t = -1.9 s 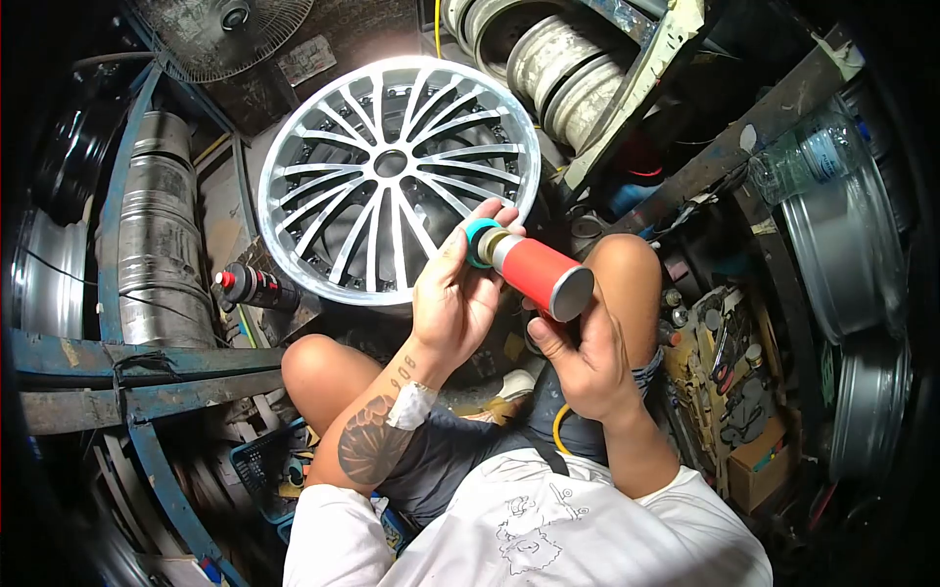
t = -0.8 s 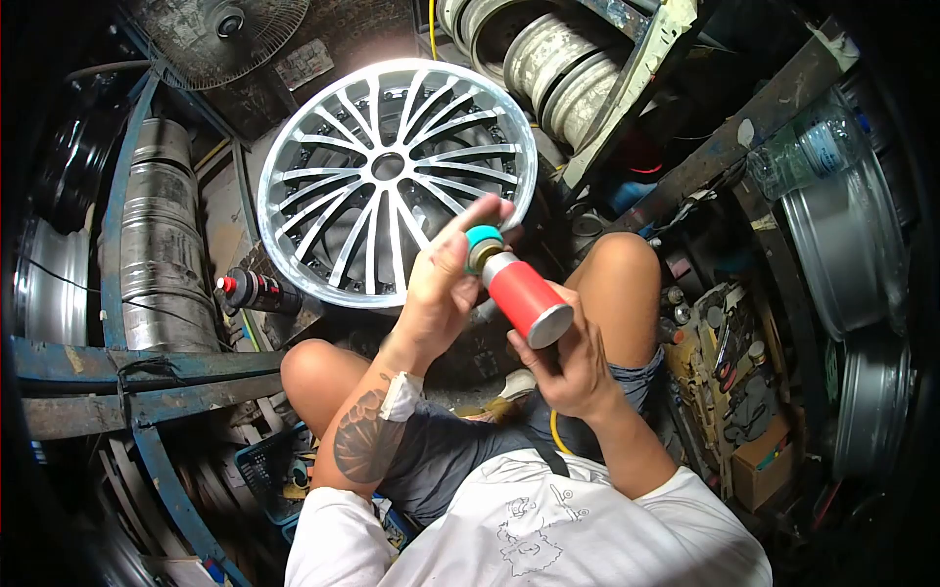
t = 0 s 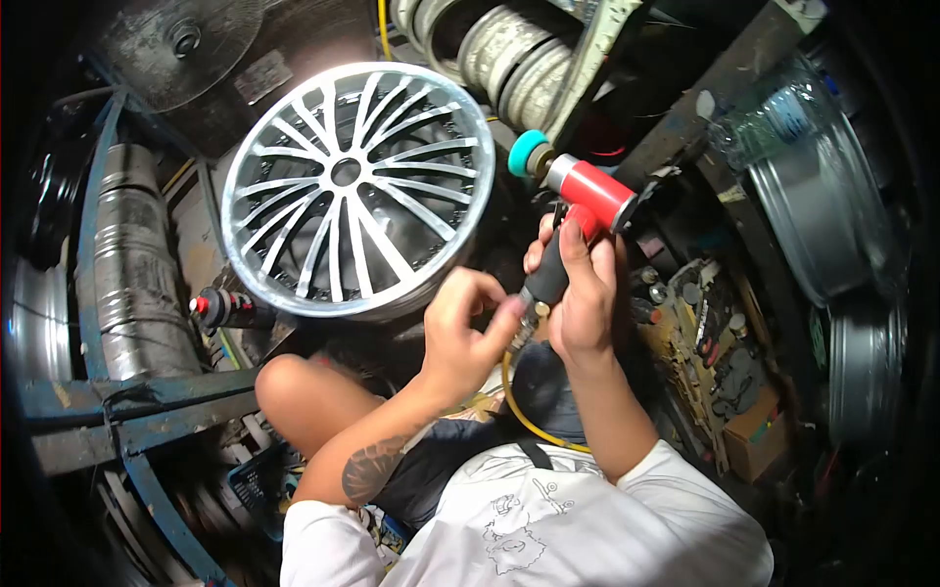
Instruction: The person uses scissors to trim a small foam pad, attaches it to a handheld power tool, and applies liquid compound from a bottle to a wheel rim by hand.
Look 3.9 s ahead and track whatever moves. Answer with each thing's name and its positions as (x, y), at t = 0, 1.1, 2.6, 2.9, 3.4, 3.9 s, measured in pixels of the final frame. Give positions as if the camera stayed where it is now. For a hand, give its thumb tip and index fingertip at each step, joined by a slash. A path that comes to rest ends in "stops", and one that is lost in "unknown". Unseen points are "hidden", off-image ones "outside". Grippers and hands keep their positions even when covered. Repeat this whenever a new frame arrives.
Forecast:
red pneumatic polisher with teal pad: (585, 191) (577, 203) (577, 415) (571, 430) (551, 404) (551, 404)
black compound bottle with red cap: (235, 310) (235, 310) (235, 310) (234, 310) (214, 320) (170, 216)
left hand: (518, 305)/(496, 302) (535, 333)/(521, 327) (248, 437)/(257, 435) (212, 272)/(200, 287) (196, 313)/(211, 318) (142, 219)/(178, 177)
right hand: (578, 223)/(560, 212) (555, 239)/(545, 234) (567, 455)/(565, 421) (579, 454)/(575, 420) (464, 286)/(432, 253) (273, 232)/(261, 177)

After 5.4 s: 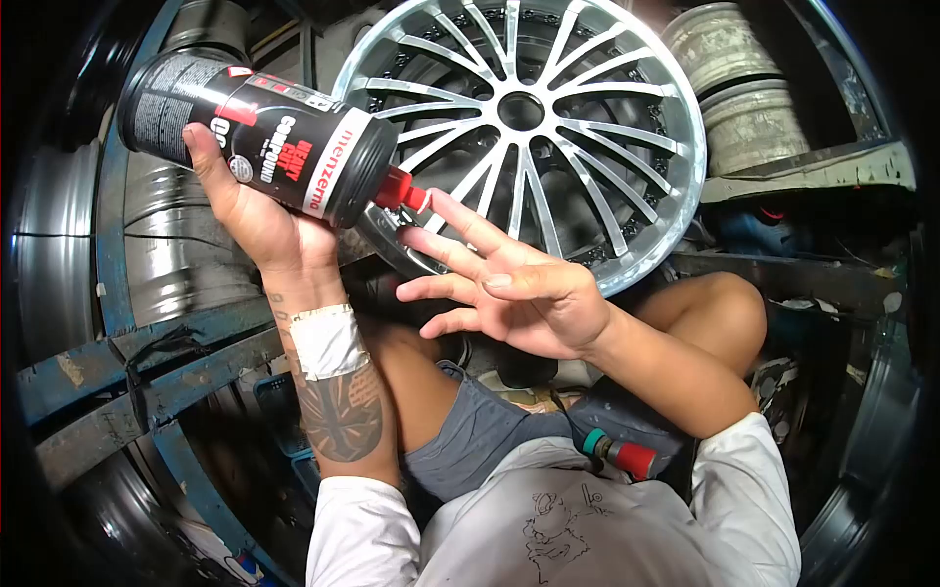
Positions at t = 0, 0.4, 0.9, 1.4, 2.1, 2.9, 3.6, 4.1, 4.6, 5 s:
black compound bottle with red cap: (261, 138) (279, 135) (295, 153) (299, 153) (308, 139) (312, 130) (338, 159) (335, 171) (315, 154) (300, 159)
left hand: (186, 134)/(239, 82) (199, 129)/(257, 76) (186, 133)/(242, 85) (216, 123)/(274, 93) (232, 132)/(294, 76) (231, 121)/(293, 90) (234, 127)/(287, 97) (219, 137)/(273, 104) (212, 133)/(265, 90) (191, 145)/(243, 106)
right hand: (498, 281)/(431, 200) (531, 281)/(445, 208) (532, 266)/(501, 235) (537, 265)/(508, 235) (545, 274)/(490, 222) (537, 267)/(512, 243) (538, 282)/(509, 269) (517, 265)/(492, 252) (520, 213)/(437, 226) (498, 259)/(457, 233)

